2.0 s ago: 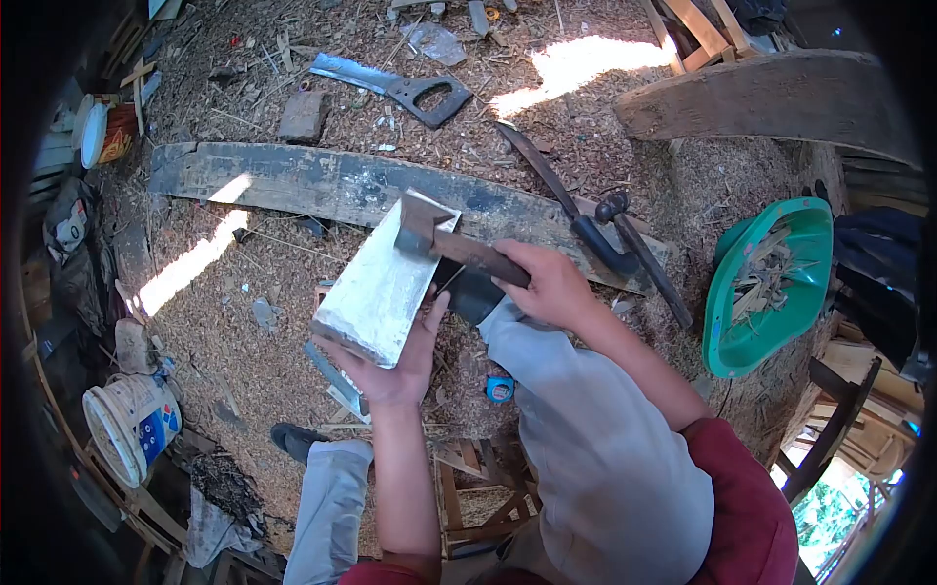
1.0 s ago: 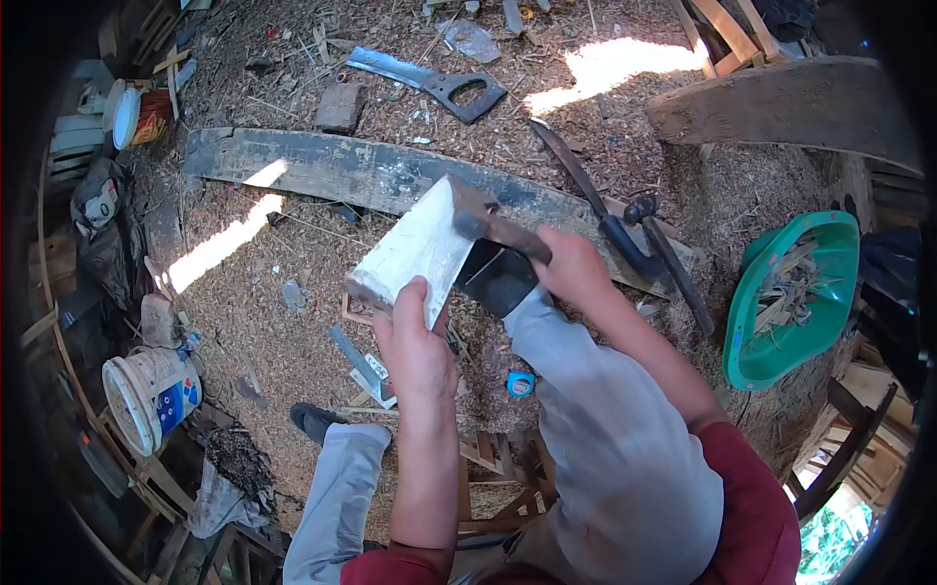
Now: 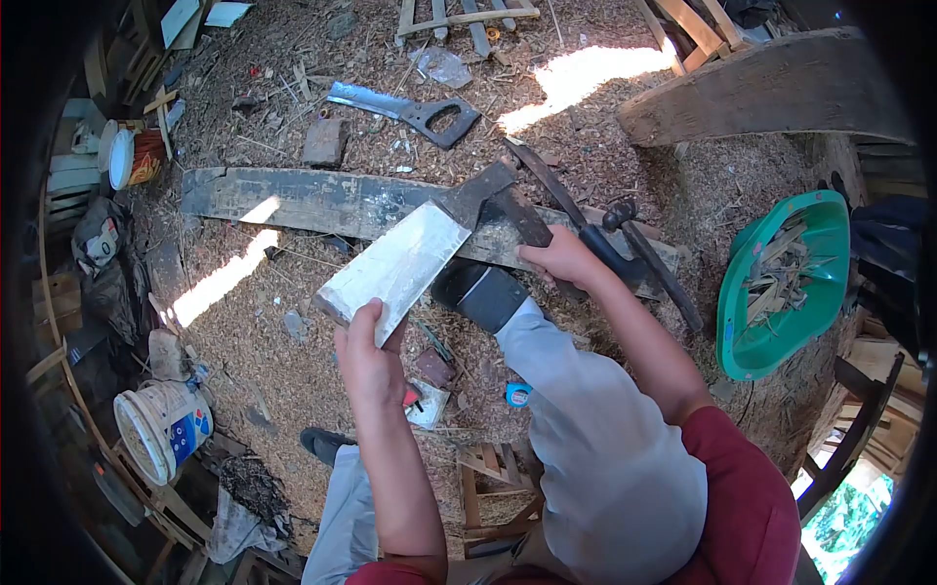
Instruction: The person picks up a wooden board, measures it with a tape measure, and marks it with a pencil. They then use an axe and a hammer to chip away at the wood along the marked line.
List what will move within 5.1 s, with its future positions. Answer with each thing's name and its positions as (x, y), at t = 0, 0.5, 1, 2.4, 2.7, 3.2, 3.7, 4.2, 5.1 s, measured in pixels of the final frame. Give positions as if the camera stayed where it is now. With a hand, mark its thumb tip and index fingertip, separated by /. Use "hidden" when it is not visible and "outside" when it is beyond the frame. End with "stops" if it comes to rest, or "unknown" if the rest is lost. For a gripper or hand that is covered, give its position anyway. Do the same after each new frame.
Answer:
metal-clad wooden block: (395, 271) (395, 275) (399, 286) (401, 282) (402, 275) (406, 275) (390, 289) (402, 278) (411, 233)
axe with wooden handle: (512, 209) (518, 206) (506, 227) (508, 222) (493, 217) (488, 220) (483, 226) (498, 211) (510, 206)
left hand: (368, 301)/(365, 283) (370, 308)/(360, 289) (377, 326)/(368, 310) (374, 328)/(362, 312) (371, 322)/(352, 310) (376, 320)/(365, 307) (336, 345)/(347, 324) (350, 323)/(355, 314) (434, 250)/(371, 216)
right hand: (518, 253)/(534, 260) (519, 256)/(533, 261) (513, 262)/(526, 254) (510, 253)/(514, 253) (509, 235)/(519, 261) (501, 245)/(517, 255) (512, 244)/(525, 259) (520, 239)/(536, 257) (533, 233)/(539, 256)

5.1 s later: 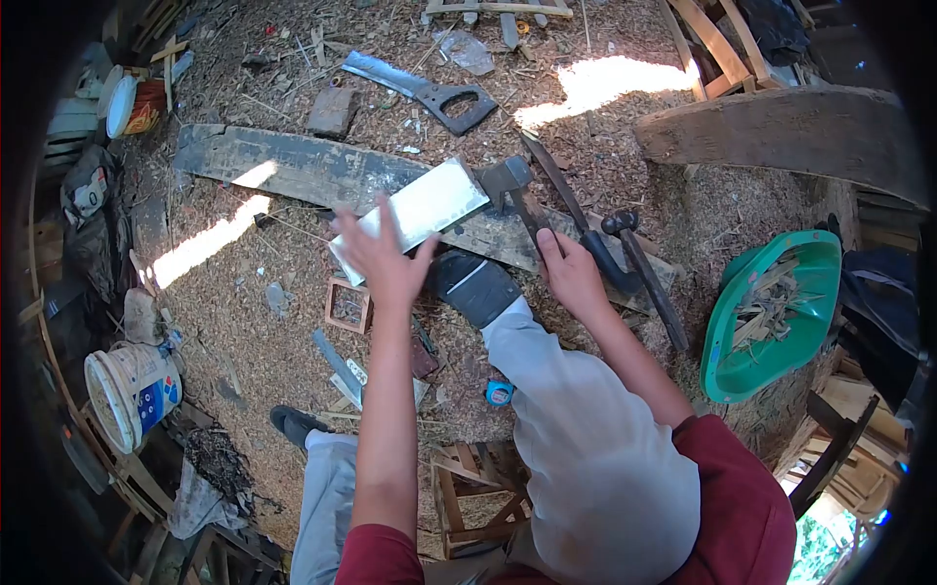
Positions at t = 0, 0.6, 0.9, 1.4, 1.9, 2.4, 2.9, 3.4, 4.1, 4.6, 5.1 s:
metal-clad wooden block: (413, 216) (416, 201) (413, 229) (352, 276) (384, 248) (385, 234) (373, 215) (416, 198) (418, 188) (417, 188) (413, 205)
axe with wooden handle: (520, 202) (541, 203) (542, 208) (534, 207) (530, 207) (498, 254) (495, 246) (510, 212) (492, 219) (486, 235) (512, 210)
left hand: (434, 237)/(374, 194) (435, 221)/(392, 165) (438, 246)/(386, 188) (343, 283)/(292, 239) (315, 276)/(322, 241) (329, 228)/(338, 205) (343, 201)/(316, 215) (404, 173)/(369, 171) (411, 175)/(387, 173) (394, 186)/(398, 168) (407, 199)/(391, 201)
right hand: (541, 232)/(542, 257) (556, 226)/(542, 261) (552, 229)/(540, 266) (547, 233)/(540, 266) (543, 240)/(538, 267) (526, 290)/(535, 276) (519, 282)/(529, 275) (535, 252)/(540, 261) (522, 258)/(530, 255) (516, 270)/(531, 268) (536, 243)/(540, 252)

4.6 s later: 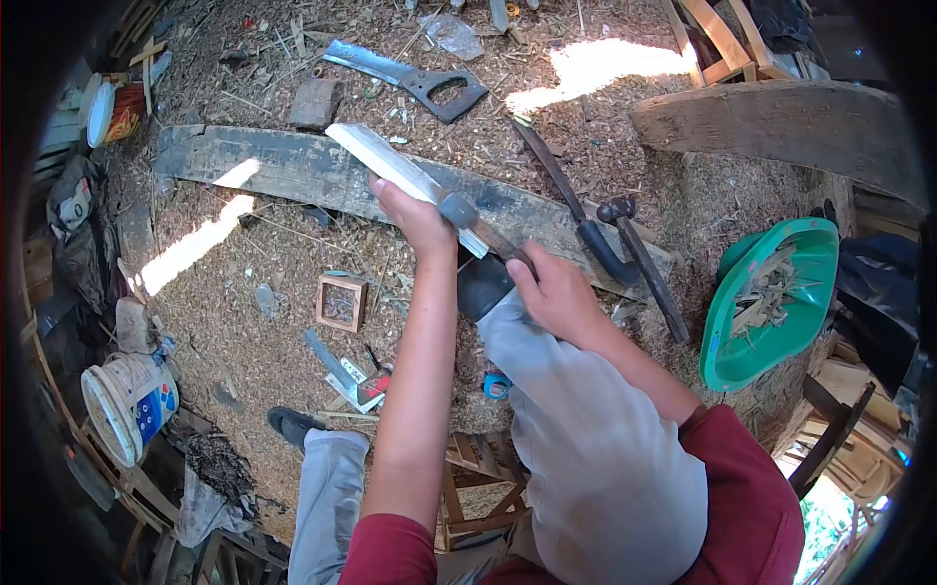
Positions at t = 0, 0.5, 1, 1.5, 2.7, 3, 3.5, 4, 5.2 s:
metal-clad wooden block: (406, 181) (402, 199) (401, 201) (424, 177) (418, 178) (417, 178) hidden hidden hidden
axe with wooden handle: (480, 230) (506, 202) (495, 218) (522, 202) (512, 208) (532, 205) (531, 197) (517, 203) (527, 203)
left hand: (380, 181)/(385, 161) (395, 194)/(378, 196) (390, 200)/(360, 202) (414, 177)/(372, 162) stops
right hand: (512, 266)/(527, 262) (532, 237)/(536, 244) (512, 259)/(532, 259) (541, 245)/(554, 256) (531, 244)/(545, 245) (538, 252)/(548, 251) (542, 243)/(552, 248) (532, 240)/(548, 246) (537, 239)/(549, 241)

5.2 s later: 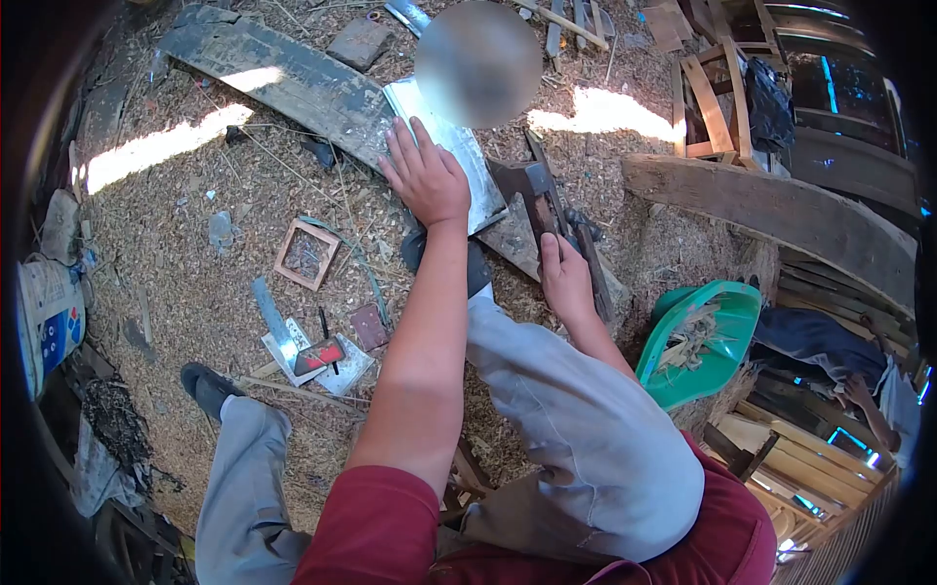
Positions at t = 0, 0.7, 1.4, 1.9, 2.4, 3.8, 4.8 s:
axe with wooden handle: (539, 205) (546, 202) (554, 205) (546, 209) (539, 196) (544, 188) (583, 171)
right hand: (544, 237)/(543, 244) (564, 223)/(550, 258) (579, 230)/(549, 254) (516, 250)/(531, 230) (531, 236)/(552, 208) (534, 230)/(552, 201) (565, 169)/(589, 160)

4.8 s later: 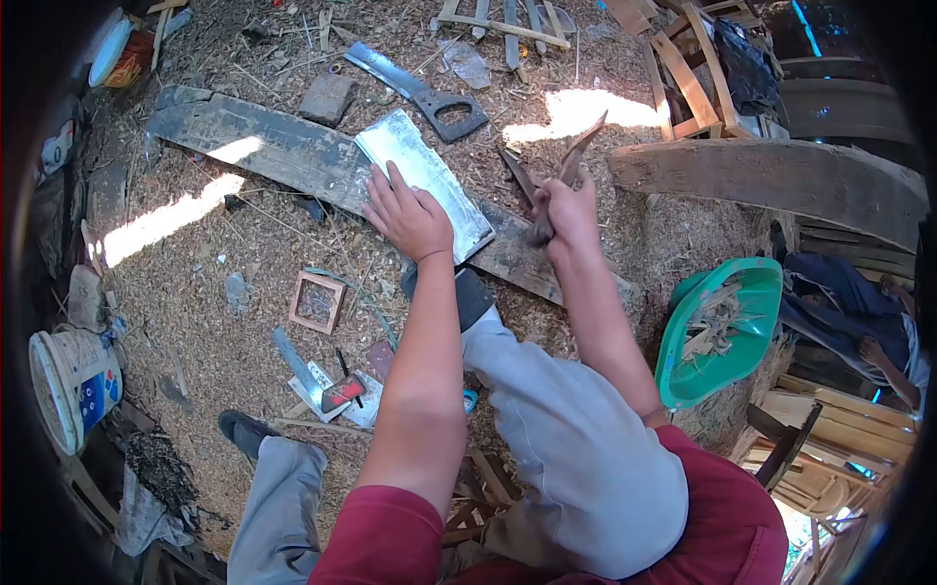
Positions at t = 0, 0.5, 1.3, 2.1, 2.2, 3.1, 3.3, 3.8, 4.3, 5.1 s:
axe with wooden handle: (564, 178) (504, 112) stops
right hand: (537, 183)/(565, 167) (488, 222)/(490, 209) (475, 216)/(481, 212) (489, 211)/(487, 201) (485, 217)/(487, 211) (485, 205)/(490, 202) (489, 172)/(497, 172) (456, 180)/(460, 176) (425, 146)/(430, 145) (443, 122)/(445, 129)

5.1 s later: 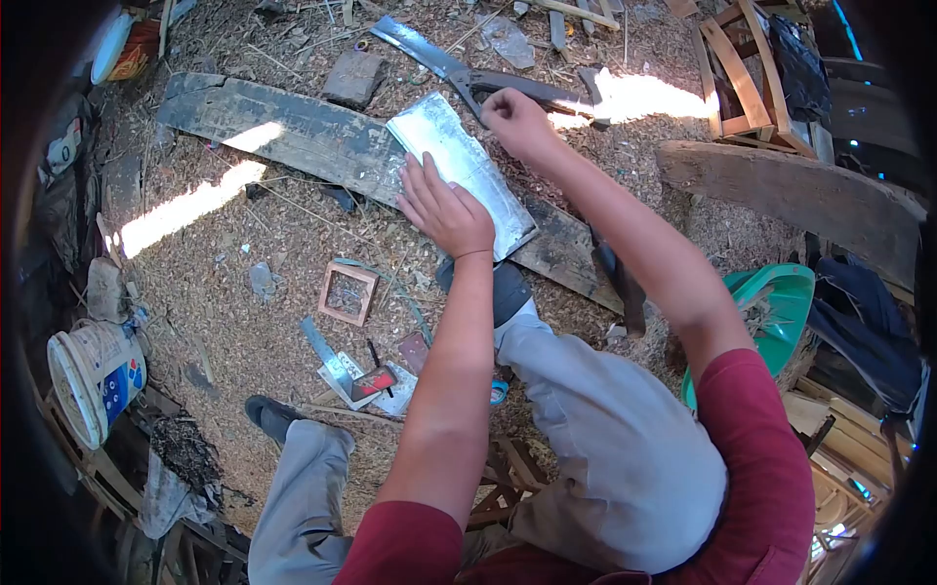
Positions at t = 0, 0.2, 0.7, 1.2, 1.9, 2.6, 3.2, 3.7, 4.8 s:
metal-clad wooden block: (461, 174) (460, 175) (461, 176) (461, 178) (421, 185) (426, 239) (426, 148) (444, 149) (400, 166)
axe with wooden handle: (549, 95) (549, 95) (549, 95) (549, 95) (557, 97) (593, 136) (504, 189) (520, 187) (518, 209)
left hand: (453, 182)/(424, 154) (453, 183)/(426, 153) (453, 182)/(434, 154) (423, 170)/(404, 158) (414, 153)/(343, 146) (450, 243)/(366, 227) (456, 159)/(391, 124) (469, 158)/(402, 123) (383, 114)/(332, 121)
right hand: (485, 108)/(487, 114) (528, 187)/(517, 177) (531, 223)/(529, 200) (480, 196)/(493, 169) (517, 80)/(524, 78) (589, 117)/(587, 123) (509, 220)/(505, 235) (537, 223)/(534, 226) (529, 233)/(518, 254)

